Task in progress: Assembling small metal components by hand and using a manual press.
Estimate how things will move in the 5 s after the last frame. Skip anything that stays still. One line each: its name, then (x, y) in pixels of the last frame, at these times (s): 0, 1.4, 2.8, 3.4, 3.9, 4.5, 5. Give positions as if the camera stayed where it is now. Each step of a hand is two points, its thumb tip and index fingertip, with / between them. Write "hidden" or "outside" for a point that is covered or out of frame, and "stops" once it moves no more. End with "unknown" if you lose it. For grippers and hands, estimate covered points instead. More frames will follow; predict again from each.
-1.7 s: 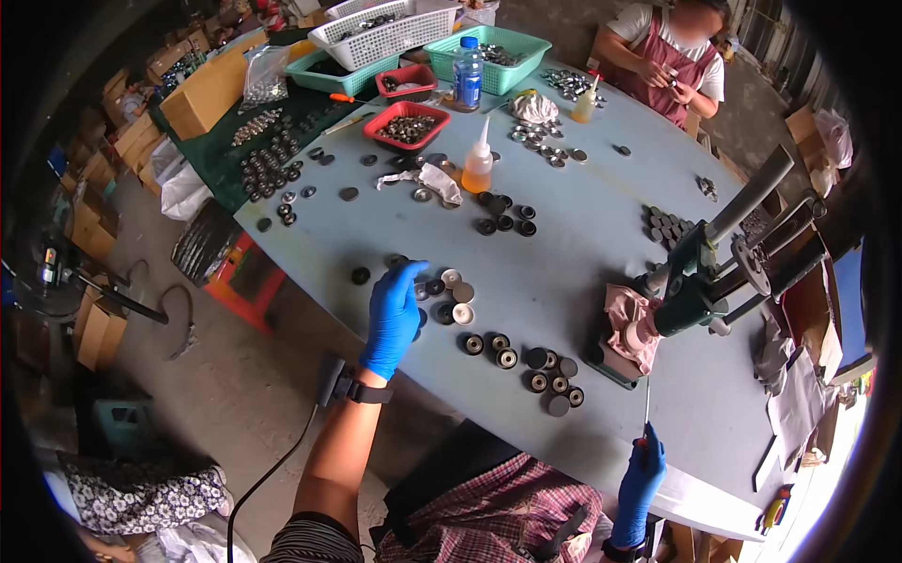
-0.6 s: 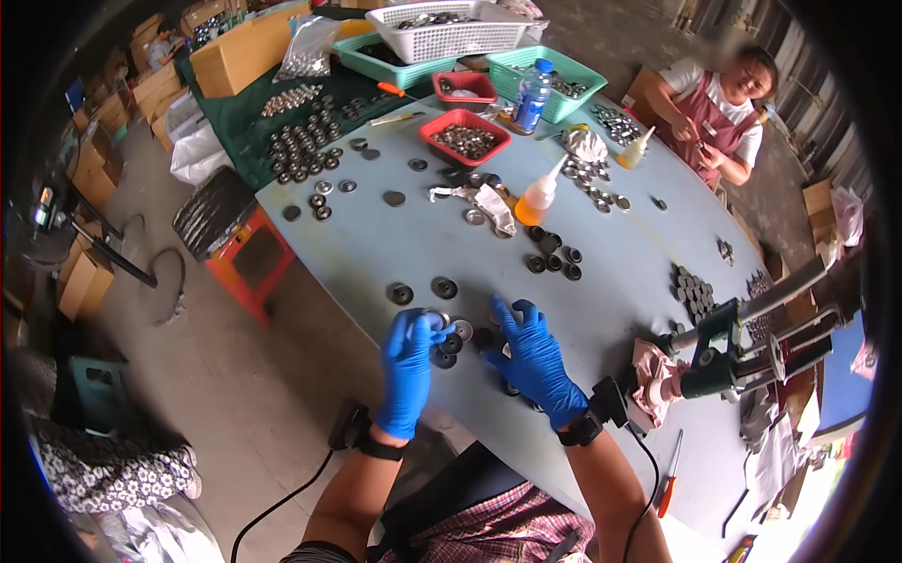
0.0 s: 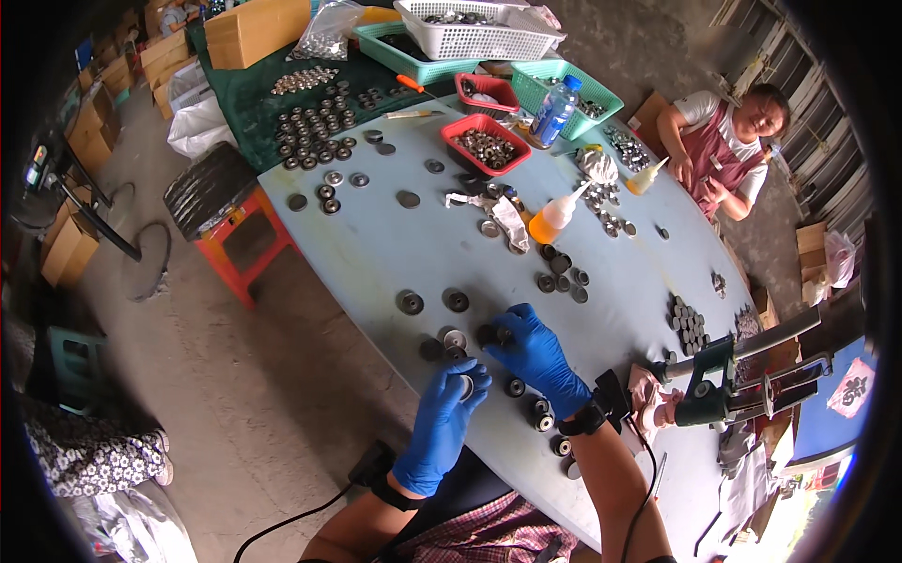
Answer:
black round metal cap: (457, 300) (457, 300) (457, 300) (457, 300) (457, 300) (414, 363) (397, 351)
handful of metal caps: (462, 386) (443, 416) (433, 410) (401, 412) (421, 382) (399, 382) (383, 378)
left hand: (458, 381)/(471, 362) (426, 399)/(442, 377) (405, 387)/(422, 363) (375, 392)/(393, 371) (395, 382)/(419, 358) (374, 361)/(390, 337) (353, 360)/(366, 336)
right hand: (489, 349)/(495, 328) (500, 368)/(505, 353) (449, 372)/(460, 341) (439, 376)/(447, 356) (421, 389)/(431, 359) (434, 368)/(418, 348) (428, 319)/(421, 293)

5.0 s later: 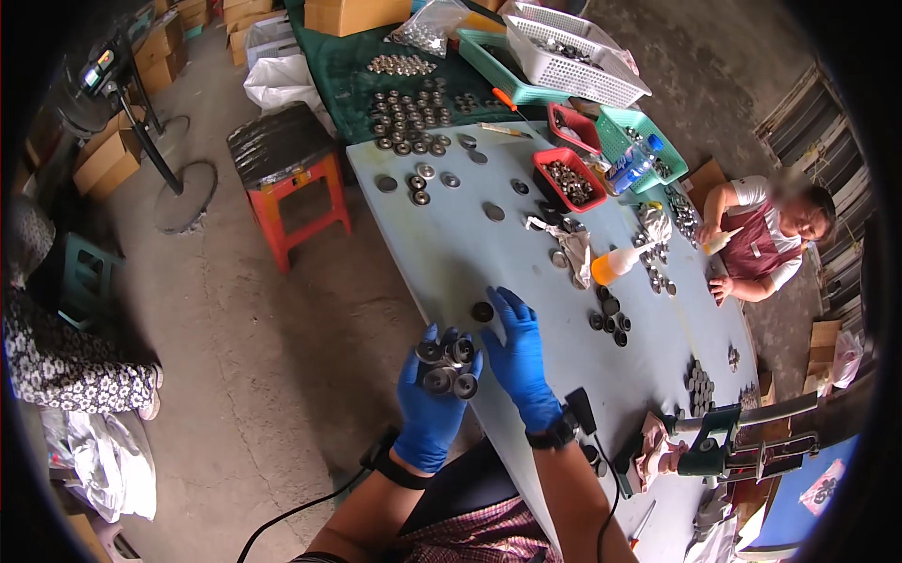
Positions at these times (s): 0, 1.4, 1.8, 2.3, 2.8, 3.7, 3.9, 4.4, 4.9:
black round metal cap: (482, 312) hidden hidden hidden hidden hidden (534, 294) stops
shiny metal cap: (450, 179) (450, 179) (450, 179) (450, 179) (482, 180) hidden hidden hidden hidden
grey metal cap: (385, 183) (385, 183) (385, 183) (385, 183) (385, 183) (385, 183) (385, 183) (385, 183) (393, 165)
left hand: (416, 349)/(435, 330) (571, 109)/(574, 119) (489, 254)/(494, 238) (391, 199)/(398, 173) (472, 189)/(470, 185) (530, 281)/(534, 276) (491, 234)/(489, 228) (382, 173)/(380, 165) (395, 163)/(387, 164)
right hand: (492, 327)/(493, 302) (475, 328)/(507, 297) (492, 326)/(511, 294) (512, 323)/(515, 295) (509, 322)/(517, 298) (531, 303)/(546, 277) (529, 301)/(534, 284) (544, 313)/(550, 304) (579, 361)/(568, 348)

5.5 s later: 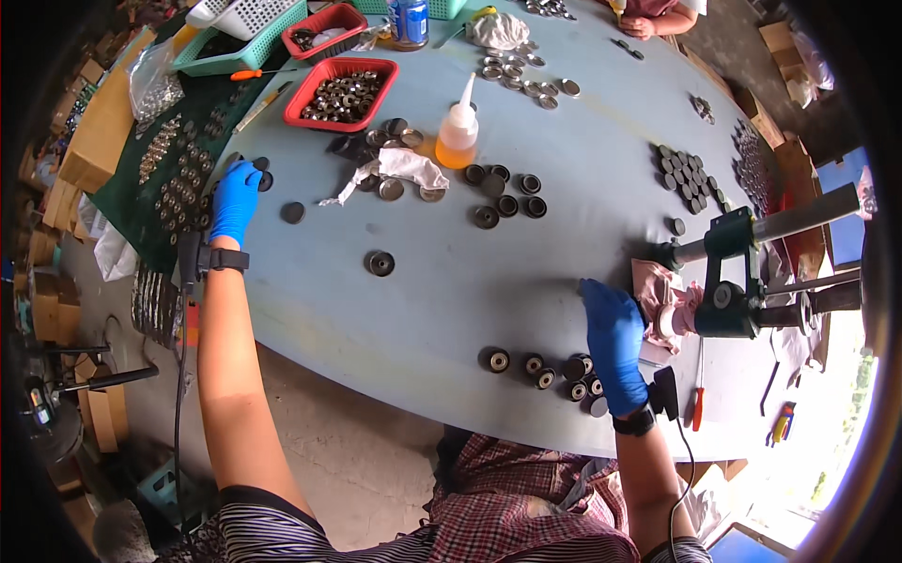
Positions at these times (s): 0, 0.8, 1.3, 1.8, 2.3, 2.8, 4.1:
grey metal cap: (206, 220) (282, 167) (367, 206) (457, 251) stops
dark round cap: (264, 180) (284, 174) (499, 283) (506, 279) stops
dark round cap: hidden hidden hidden hidden hidden (571, 231) (563, 265)
black wheel with metal bearing: hidden (599, 367) (599, 367) (584, 328) stops
black wheel with metal bearing: (598, 407) (598, 407) (598, 407) (598, 407) (598, 407) (598, 407) (628, 386)
left hand: (257, 172)/(252, 169) (284, 172)/(278, 174) (490, 273)/(502, 257) (542, 389)/(552, 379) (540, 404)/(558, 391) (494, 329)/(504, 295) (563, 428)/(578, 422)
right hand: (591, 307)/(586, 283) (623, 382)/(632, 355) (626, 392)/(634, 369) (588, 317)/(586, 303) (612, 145)/(635, 131) (575, 264)/(568, 233) (627, 392)/(630, 376)

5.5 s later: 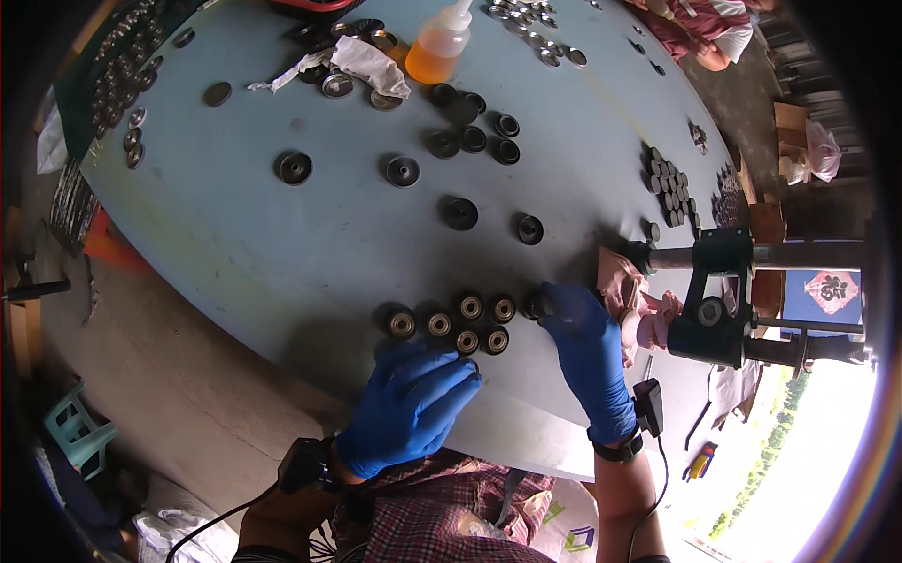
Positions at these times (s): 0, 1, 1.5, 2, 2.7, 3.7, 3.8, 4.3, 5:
dark round cap: (459, 214) (459, 214) (459, 214) (459, 214) (459, 214) (458, 248) (458, 247) (454, 267) hidden
dark round cap: (527, 228) (528, 230) (525, 235) (502, 305) (529, 249) hidden hidden hidden (517, 257)
left hand: (449, 397)/(474, 384) (451, 392)/(469, 374) (451, 390)/(472, 374) (439, 393)/(456, 383) (371, 348)/(381, 334) unknown
right hand: (543, 321)/(547, 289) (543, 241)/(544, 210) (529, 245)/(526, 221) (512, 317)/(516, 285) (513, 256)/(522, 219) (483, 238)/(469, 217) (482, 241)/(468, 220) (484, 270)/(459, 247) (479, 313)/(463, 287)

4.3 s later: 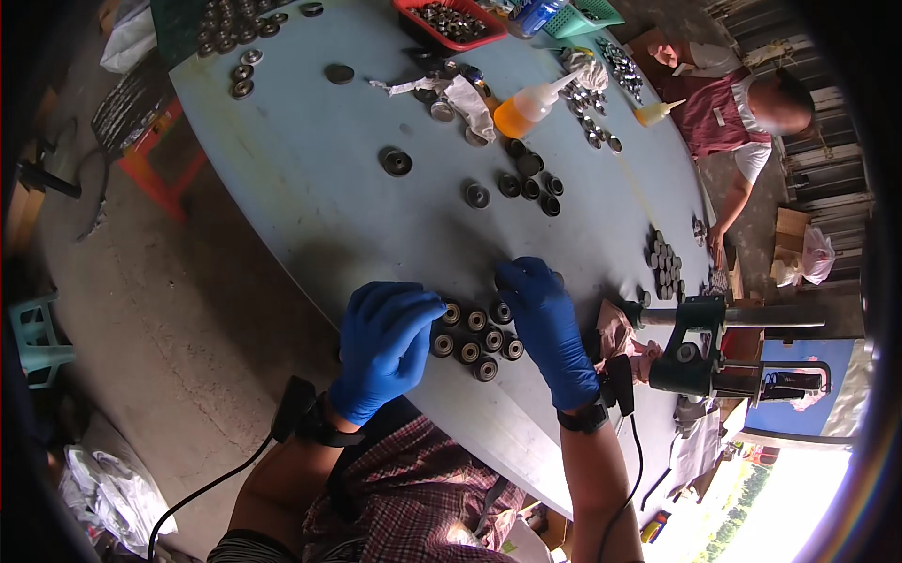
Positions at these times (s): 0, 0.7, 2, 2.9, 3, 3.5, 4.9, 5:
grey metal cap: (476, 196) (476, 196) (497, 279) hidden hidden hidden hidden hidden
right hand: (515, 294)/(502, 270) (504, 327)/(498, 302) (497, 280)/(493, 264) (478, 319)/(479, 302) (483, 317)/(481, 300) (524, 275)/(533, 251) (452, 312)/(457, 288) (454, 305)/(458, 286)

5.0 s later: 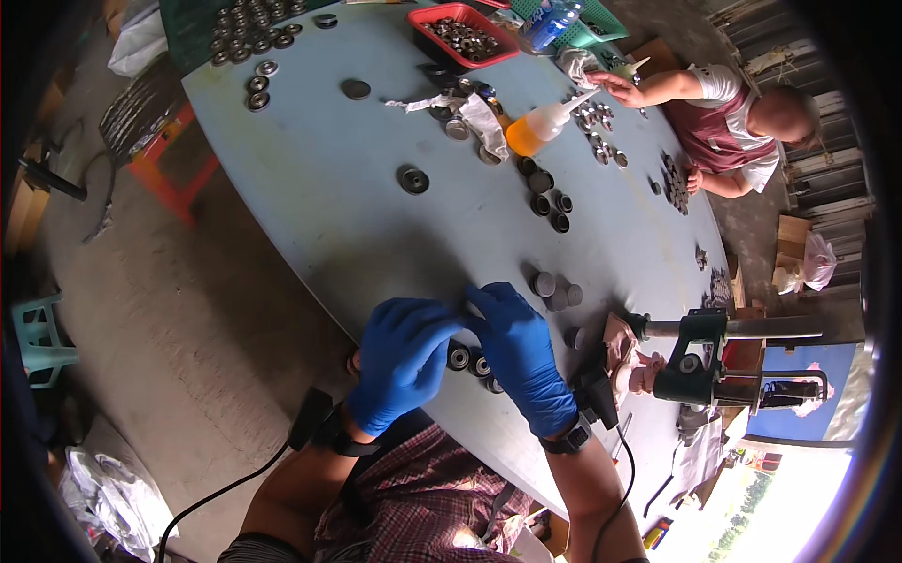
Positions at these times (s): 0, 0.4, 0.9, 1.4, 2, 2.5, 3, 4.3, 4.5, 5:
black round metal cap: (413, 180) (413, 180) (413, 180) (413, 180) (415, 178) (466, 280) (490, 354) (211, 241) (207, 168) (245, 103)
left hand: (439, 334)/(457, 325) (439, 334)/(457, 325) (438, 341)/(456, 331) (436, 341)/(455, 331) (437, 342)/(459, 329) (448, 307)/(441, 269) (474, 353)/(483, 348) (219, 261)/(227, 257) (214, 196)/(230, 185) (240, 124)/(250, 129)
right hand: (468, 320)/(472, 302) (496, 271)/(499, 258) (536, 192)/(539, 182) (541, 202)/(552, 174) (412, 206)/(411, 175) (487, 279)/(470, 262) (483, 355)/(495, 339) (489, 153)/(488, 131) (449, 131)/(459, 99) (401, 141)/(421, 103)

